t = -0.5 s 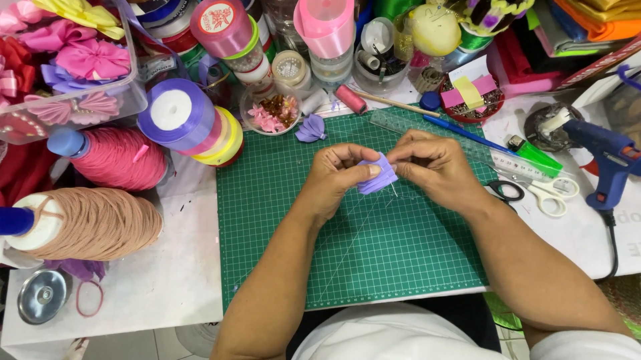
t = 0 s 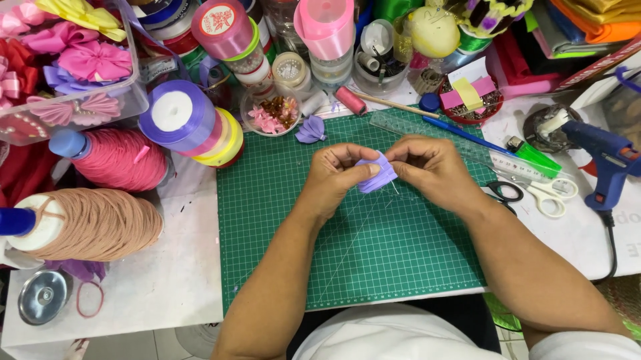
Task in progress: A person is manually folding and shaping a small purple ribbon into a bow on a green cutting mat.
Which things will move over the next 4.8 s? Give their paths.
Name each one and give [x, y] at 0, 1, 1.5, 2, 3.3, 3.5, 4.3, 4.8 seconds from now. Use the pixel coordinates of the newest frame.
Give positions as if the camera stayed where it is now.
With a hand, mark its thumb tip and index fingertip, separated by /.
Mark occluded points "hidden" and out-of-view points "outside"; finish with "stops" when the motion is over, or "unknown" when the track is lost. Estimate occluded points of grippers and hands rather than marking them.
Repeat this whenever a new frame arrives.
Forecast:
small folded purple ribbon: [378, 174] [375, 166] [336, 144] [346, 145] [370, 159] stops
left hand: [382, 170]/[380, 152] [377, 166]/[366, 138] [336, 143]/[320, 121] [345, 144]/[329, 120] [374, 158]/[366, 150] [374, 156]/[366, 151] stops
right hand: [383, 167]/[377, 163] [408, 146]/[404, 151] outside unknown

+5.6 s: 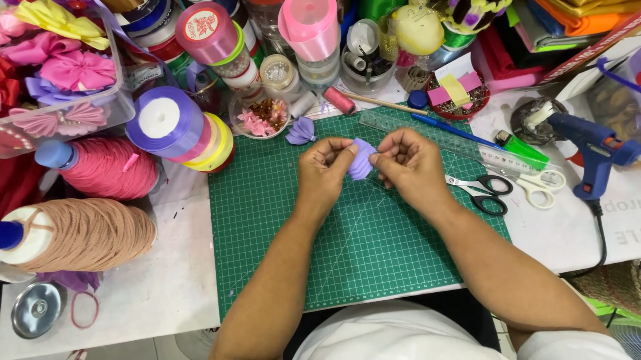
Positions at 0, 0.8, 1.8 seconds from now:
left hand: [356, 148]/[357, 143] [355, 149]/[347, 127] [352, 150]/[344, 126]
right hand: [373, 160]/[379, 151] [370, 160]/[366, 153] [370, 164]/[363, 154]

